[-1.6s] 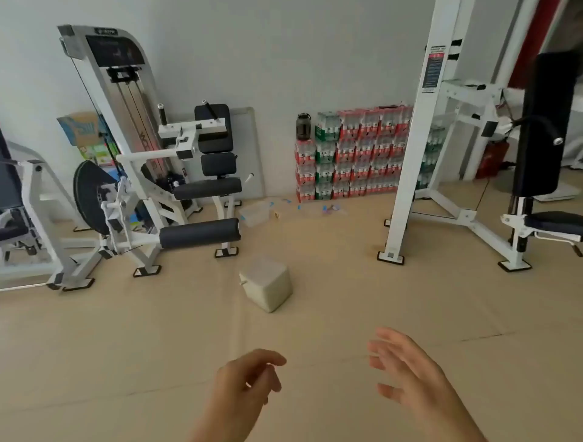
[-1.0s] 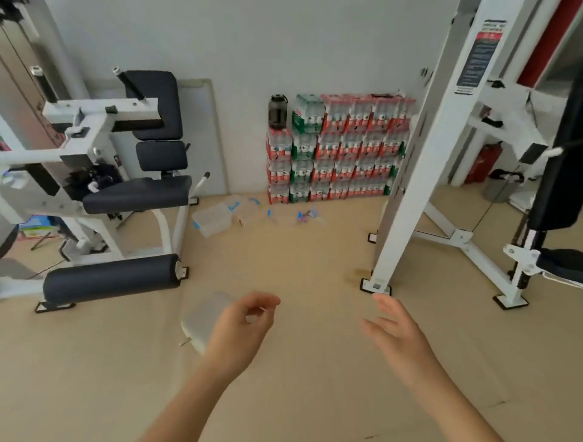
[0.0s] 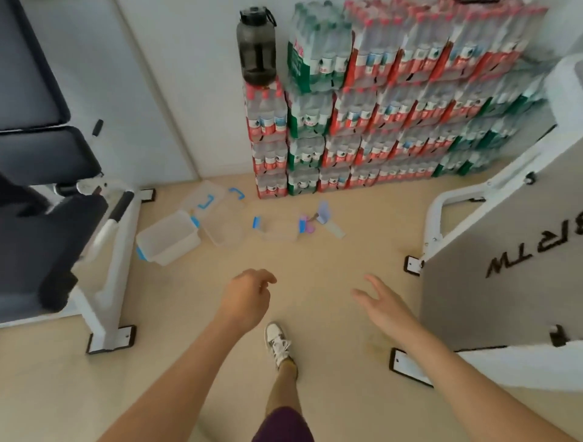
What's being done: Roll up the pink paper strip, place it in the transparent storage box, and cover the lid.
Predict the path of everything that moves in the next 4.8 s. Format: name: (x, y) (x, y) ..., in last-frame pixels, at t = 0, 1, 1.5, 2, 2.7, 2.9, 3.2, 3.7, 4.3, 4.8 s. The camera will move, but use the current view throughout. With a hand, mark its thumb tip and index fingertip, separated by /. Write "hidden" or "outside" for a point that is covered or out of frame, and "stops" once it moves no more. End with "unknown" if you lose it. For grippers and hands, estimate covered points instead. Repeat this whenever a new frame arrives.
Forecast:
pink strip (resistance band): (309, 226) (309, 226) (307, 225) (314, 229) (278, 220) (268, 229) (241, 209) (255, 226) (274, 249) (287, 252)
off-white strip (resistance band): (333, 229) (333, 229) (333, 229) (320, 238) (276, 203) (259, 212) (252, 213) (277, 215) (256, 239) (275, 253)
lavender-blue strip (resistance band): (323, 212) (323, 212) (323, 212) (317, 228) (275, 218) (261, 227) (257, 231) (286, 235) (277, 267) (297, 260)
left hand: (257, 288)/(274, 280) (294, 249)/(298, 244) (307, 231)/(302, 219) (317, 238)/(316, 233) (279, 202)/(270, 192) (261, 212)/(261, 208) (246, 214)/(245, 209) (281, 222)/(278, 209) (266, 238)/(270, 243) (283, 261)/(285, 260)
right hand: (352, 288)/(363, 271) (306, 226)/(305, 215) (312, 224)/(320, 213) (319, 232)/(314, 229) (274, 203)/(271, 198) (260, 212)/(256, 205) (249, 214)/(243, 216) (272, 214)/(275, 214) (273, 250)/(271, 247) (286, 251)/(290, 252)

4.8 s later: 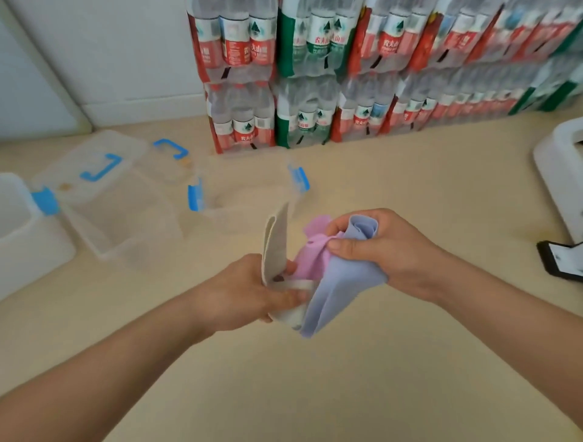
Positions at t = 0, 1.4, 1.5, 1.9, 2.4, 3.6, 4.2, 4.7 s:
pink strip (resistance band): (312, 254) (97, 365) (97, 381) stops
off-white strip (resistance band): (276, 262) (253, 324) (241, 329) (248, 316) (199, 343) (204, 403) stops
lavender-blue strip (resistance band): (344, 278) (327, 391) (314, 400) (325, 410) (326, 330) (381, 361) (328, 323) (328, 323)
left hand: (316, 290)/(319, 285) (58, 348)/(63, 334) (94, 347)/(80, 313) (287, 318)/(270, 319) (215, 349)/(207, 337) (334, 301)/(355, 281) (216, 328)/(232, 330) outside
right hand: (325, 248)/(335, 252) (270, 338)/(273, 285) (259, 338)/(254, 300) (258, 364)/(229, 296) (312, 297)/(317, 311) (423, 387)/(415, 377) (339, 318)/(318, 308) (142, 375)/(130, 380)

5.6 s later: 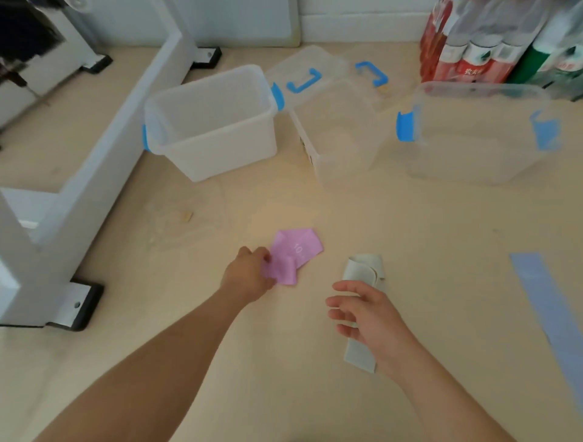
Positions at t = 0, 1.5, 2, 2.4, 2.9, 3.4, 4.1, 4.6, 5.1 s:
pink strip (resistance band): (291, 253) (454, 170) (434, 256) (521, 201) (511, 224) (538, 232) (549, 202) (508, 218) (527, 207)
left hand: (269, 278)/(266, 257) (380, 73)/outside (499, 122)/(518, 90) outside outside (562, 76)/(574, 59) outside (561, 92)/(570, 97) (560, 108)/outside
right hand: (340, 306)/(330, 289) (452, 100)/(443, 88) (498, 142)/(459, 152) (567, 115)/(503, 124) outside outside outside outside outside

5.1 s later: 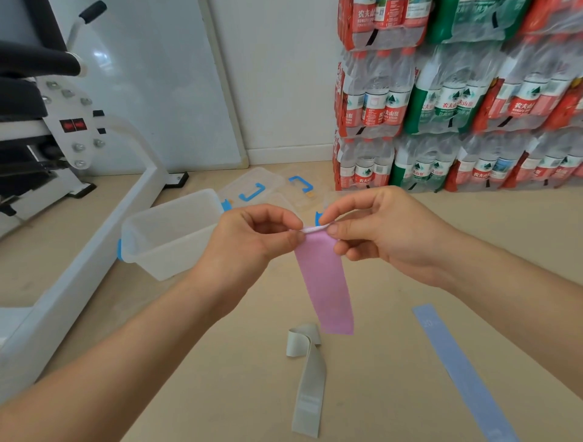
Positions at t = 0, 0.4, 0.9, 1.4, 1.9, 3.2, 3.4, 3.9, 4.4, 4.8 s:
pink strip (resistance band): (324, 278) (323, 283) (310, 270) (321, 264) (319, 275) (322, 269) (311, 276) (313, 272) (327, 279) (328, 279)
left hand: (304, 238)/(303, 230) (304, 241)/(305, 232) (309, 224)/(302, 216) (305, 226)/(297, 212) (306, 222)/(308, 222) (307, 216)/(315, 226) (309, 223)/(311, 224) (310, 221)/(312, 226) (318, 232)/(309, 232) (317, 247)/(311, 239)
right hand: (326, 233)/(318, 224) (322, 230)/(318, 227) (316, 221)/(309, 208) (314, 223)/(307, 218) (318, 228)/(314, 220) (316, 227)/(311, 226) (317, 217)/(306, 226) (317, 232)/(313, 225) (315, 236)/(308, 233) (315, 234)/(313, 228)

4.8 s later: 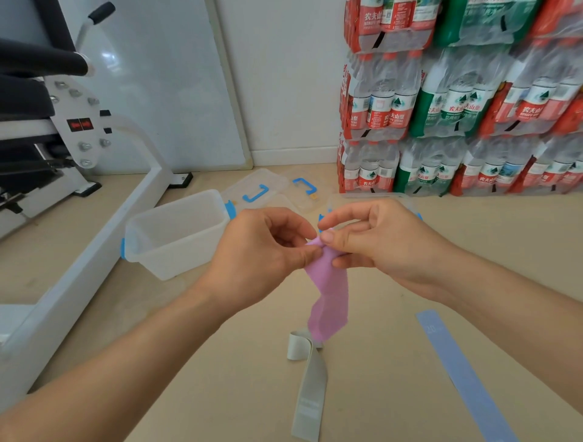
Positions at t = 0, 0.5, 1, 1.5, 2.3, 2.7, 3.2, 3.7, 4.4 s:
pink strip (resistance band): (331, 283) (326, 281) (339, 273) (338, 277) (325, 283) (309, 263) (323, 272) (311, 280) (329, 279)
left hand: (321, 250)/(314, 242) (320, 235)/(320, 235) (331, 288)/(342, 224) (328, 289)/(335, 239) (318, 243)/(309, 230) (315, 231)/(315, 228) (325, 240)/(319, 233) (313, 233)/(311, 225) (315, 230)/(305, 222)
right hand: (319, 236)/(316, 230) (324, 232)/(322, 226) (326, 246)/(315, 258) (314, 244)/(313, 261) (320, 228)/(312, 228) (323, 232)/(321, 222) (320, 236)/(315, 232) (319, 237)/(310, 231) (324, 228)/(307, 226)

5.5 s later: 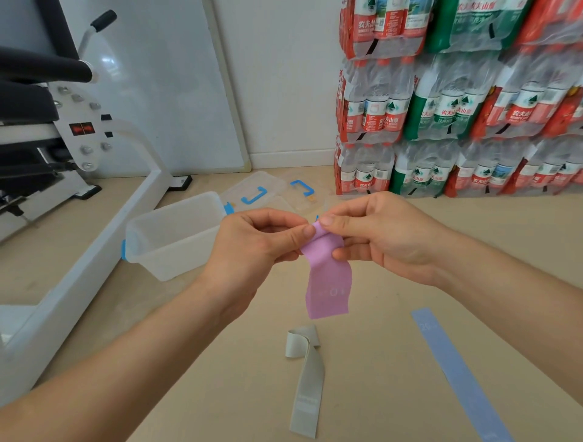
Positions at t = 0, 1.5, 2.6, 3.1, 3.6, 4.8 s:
pink strip (resistance band): (327, 269) (312, 261) (309, 259) (322, 264) (325, 258) (326, 259)
left hand: (314, 230)/(308, 229) (326, 232)/(313, 223) (309, 222)/(312, 224) (315, 230)/(313, 237) (311, 219)/(306, 222) (318, 229)/(314, 225)
right hand: (318, 223)/(309, 229) (326, 227)/(312, 212) (319, 226)/(311, 234) (316, 235)/(316, 229) (310, 238)/(305, 219) (317, 204)/(307, 227)

